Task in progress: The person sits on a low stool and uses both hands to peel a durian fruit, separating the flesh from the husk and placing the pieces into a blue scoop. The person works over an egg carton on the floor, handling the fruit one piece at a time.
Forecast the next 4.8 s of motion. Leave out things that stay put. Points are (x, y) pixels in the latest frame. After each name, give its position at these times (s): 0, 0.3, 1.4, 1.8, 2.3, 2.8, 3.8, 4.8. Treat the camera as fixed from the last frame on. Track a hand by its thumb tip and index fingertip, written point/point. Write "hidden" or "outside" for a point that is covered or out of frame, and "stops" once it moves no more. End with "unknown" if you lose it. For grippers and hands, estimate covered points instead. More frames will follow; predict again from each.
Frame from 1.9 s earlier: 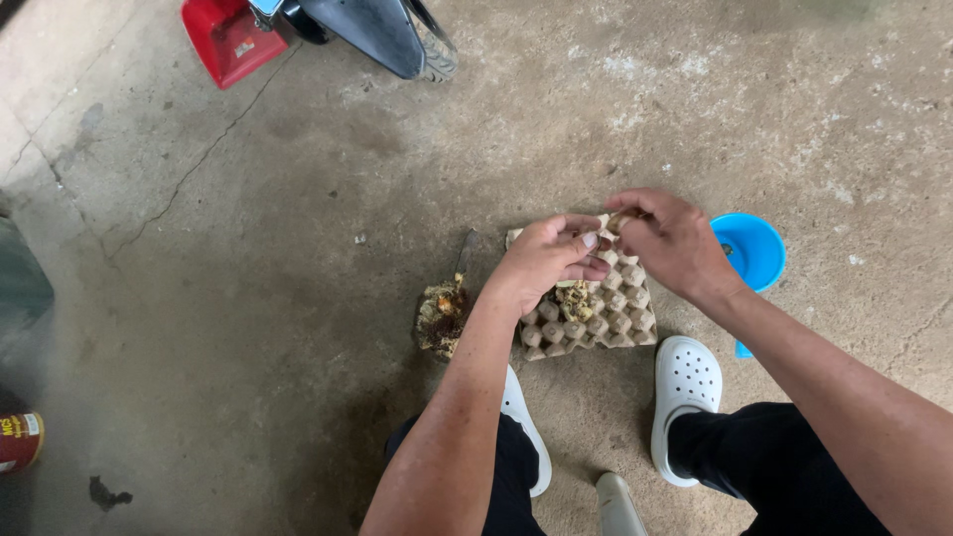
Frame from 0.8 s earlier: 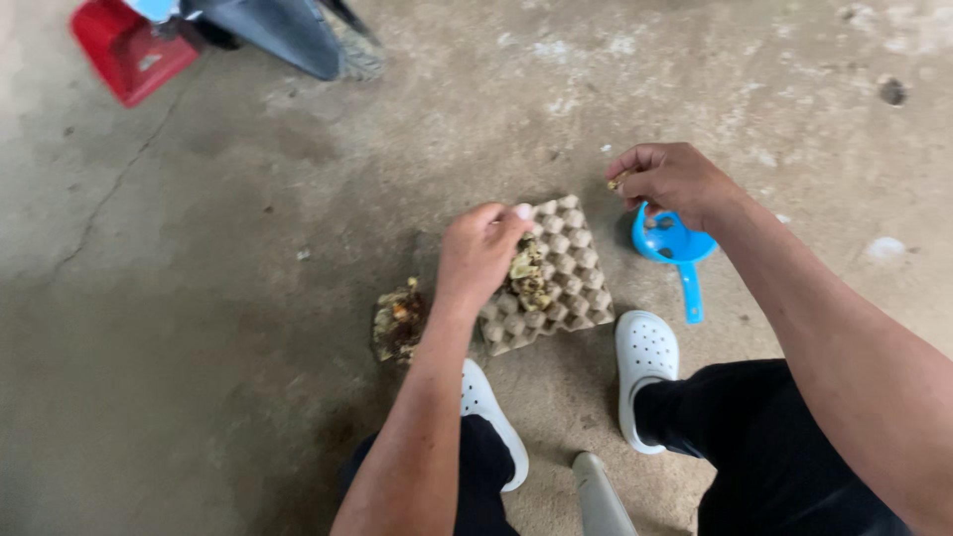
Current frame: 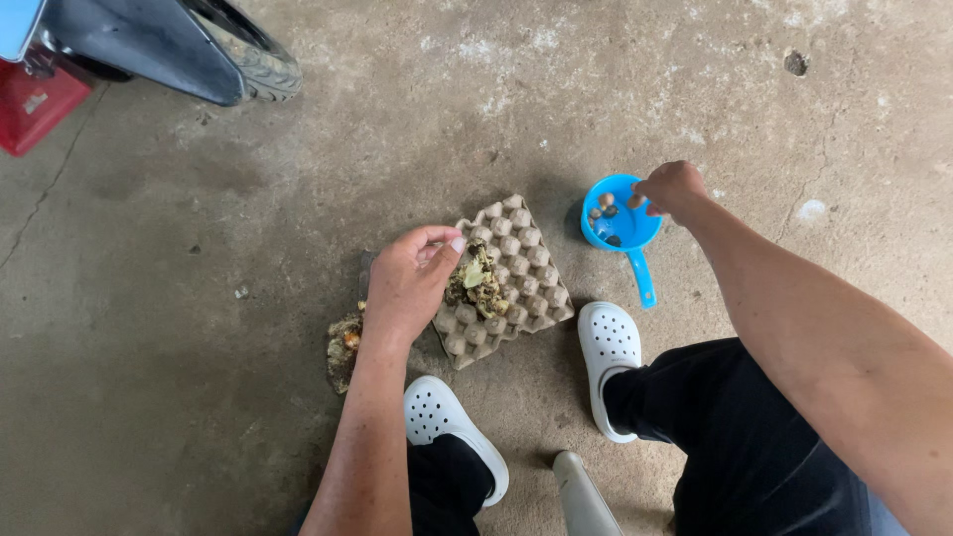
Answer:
small round brown durian seed: (606, 199) (606, 199) (584, 81) hidden hidden hidden hidden hidden
left hand: (458, 243)/(456, 238) (463, 243)/(459, 236) (441, 313)/(447, 304) (438, 298)/(443, 287) (406, 295)/(410, 283) (294, 387)/(296, 367) (342, 351)/(343, 338) (353, 405)/(322, 389)
right hand: (633, 191)/(638, 206) (663, 178)/(662, 180) (618, 159)/(603, 145) (617, 155)/(616, 146) (589, 247)/(586, 234) (490, 268)/(492, 263) (493, 292)/(475, 273) (514, 302)/(502, 283)

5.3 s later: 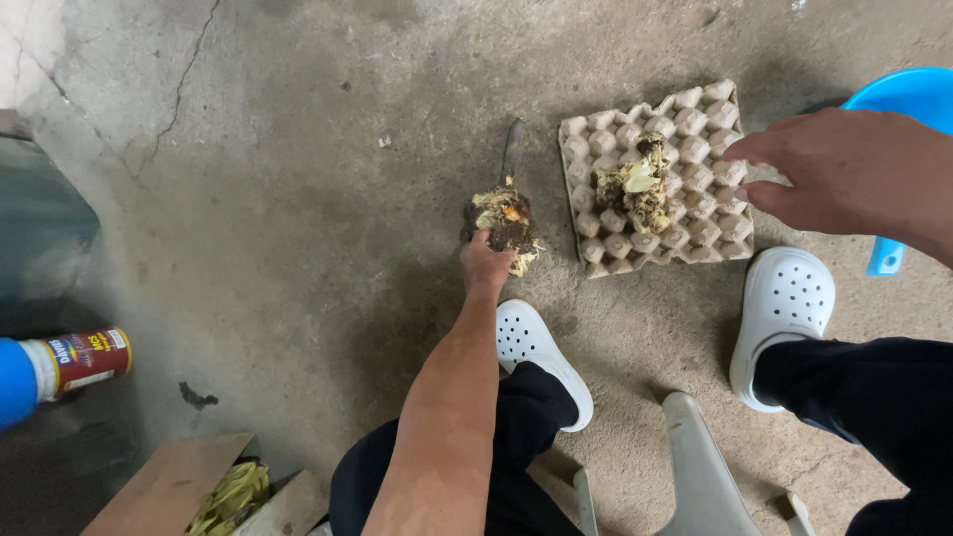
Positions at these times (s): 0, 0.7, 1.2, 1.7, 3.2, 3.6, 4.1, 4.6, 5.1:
pale yellow-green durian piece: hidden hidden (479, 235) (482, 238) (560, 208) (700, 191) (693, 194) (689, 192) (678, 187)
left hand: (510, 253)/(488, 232) (500, 254)/(480, 226) (490, 242)/(471, 230) (491, 247)/(476, 237) (557, 215)/(560, 192) (695, 206)/(718, 144) (716, 230)/(717, 146) (690, 219)/(698, 157) (686, 220)/(687, 152)
right hand: (758, 193)/(743, 159) (749, 197)/(738, 163) (750, 192)/(732, 159) (749, 194)/(732, 160) (742, 181)/(718, 141) (769, 197)/(752, 150) (735, 210)/(727, 178) (744, 186)/(733, 169) (719, 197)/(711, 168)

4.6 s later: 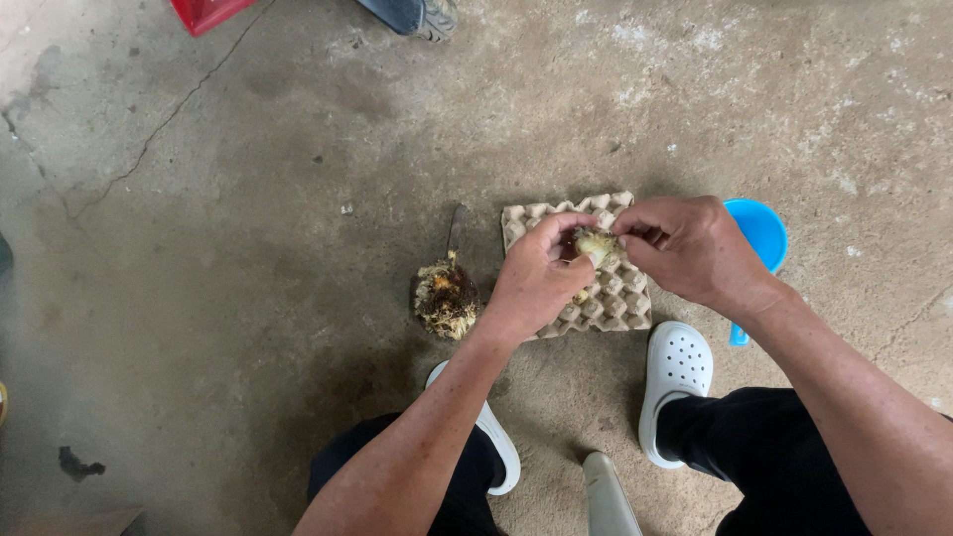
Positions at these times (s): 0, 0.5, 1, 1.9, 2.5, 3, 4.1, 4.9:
right hand: (624, 243)/(617, 233) (610, 247)/(605, 230) (625, 239)/(620, 225) (615, 246)/(607, 220) (627, 234)/(623, 217) (616, 234)/(610, 215) (622, 229)/(612, 224) (613, 238)/(607, 216)

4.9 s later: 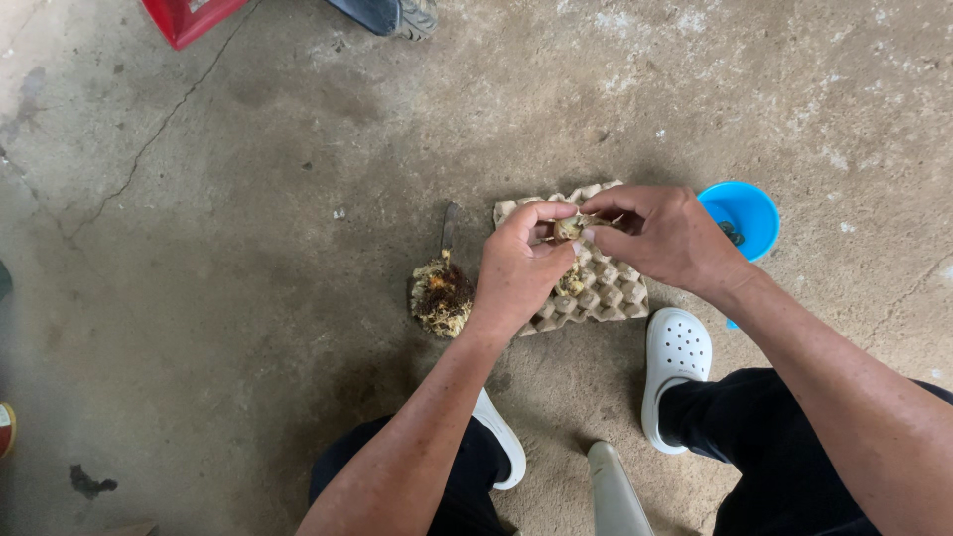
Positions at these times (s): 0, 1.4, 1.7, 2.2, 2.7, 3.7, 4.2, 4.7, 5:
left hand: (576, 245)/(571, 211) (572, 236)/(571, 202) (573, 238)/(570, 204) (582, 255)/(576, 221) (584, 253)/(582, 224) (578, 249)/(572, 226) (577, 254)/(579, 219) (588, 257)/(583, 222) (585, 256)/(583, 228)
right hand: (594, 234)/(587, 212) (610, 224)/(604, 217) (610, 234)/(602, 217) (598, 236)/(599, 218) (602, 239)/(600, 223) (603, 237)/(602, 220) (598, 243)/(598, 233) (595, 245)/(594, 242) (597, 249)/(597, 247)

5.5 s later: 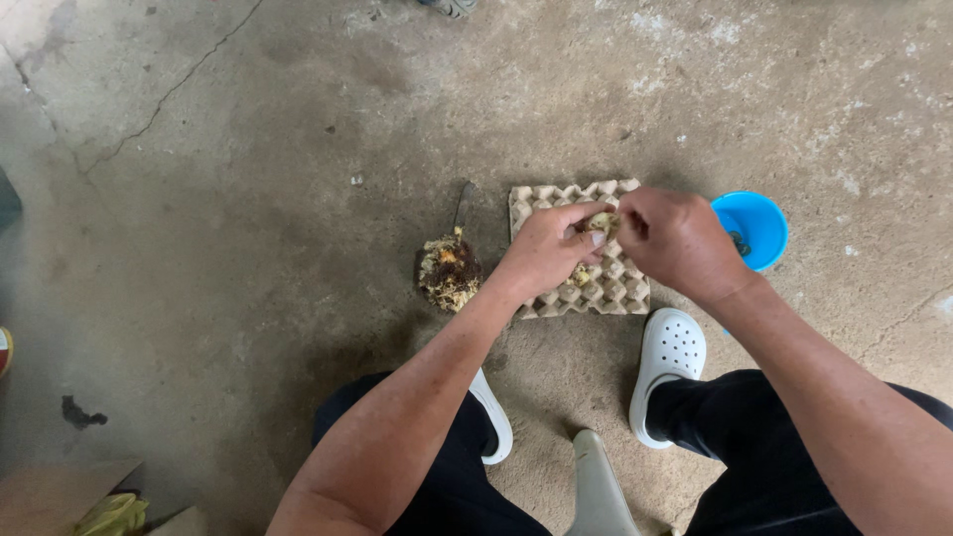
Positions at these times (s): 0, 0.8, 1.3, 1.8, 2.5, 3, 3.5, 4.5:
pale yellow-green durian piece: (602, 225) (603, 222) (601, 223) (607, 243) (605, 252) (605, 243) (603, 229) (597, 233)
left hand: (603, 239)/(611, 211) (603, 223)/(606, 206) (602, 244)/(601, 209) (617, 263)/(596, 232) (617, 268)/(601, 247) (603, 259)/(593, 228) (605, 251)/(596, 209) (594, 233)/(589, 223)
right hand: (630, 219)/(629, 221) (625, 223)/(621, 211) (625, 222)/(624, 232) (624, 242)/(624, 247) (619, 256)/(630, 256) (629, 255)/(629, 258) (621, 236)/(620, 244) (632, 252)/(635, 251)

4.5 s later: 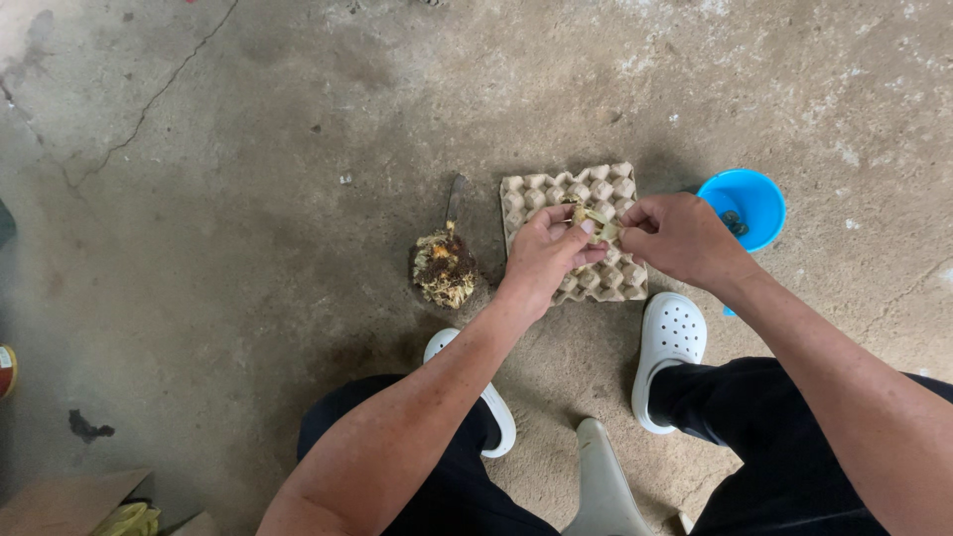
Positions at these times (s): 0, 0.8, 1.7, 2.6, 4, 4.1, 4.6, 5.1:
right hand: (625, 240)/(629, 238) (618, 238)/(627, 244) (622, 223)/(619, 213) (632, 214)/(627, 225) (611, 221)/(612, 232) (616, 219)/(614, 228) (622, 228)/(624, 232) (628, 218)/(632, 220)

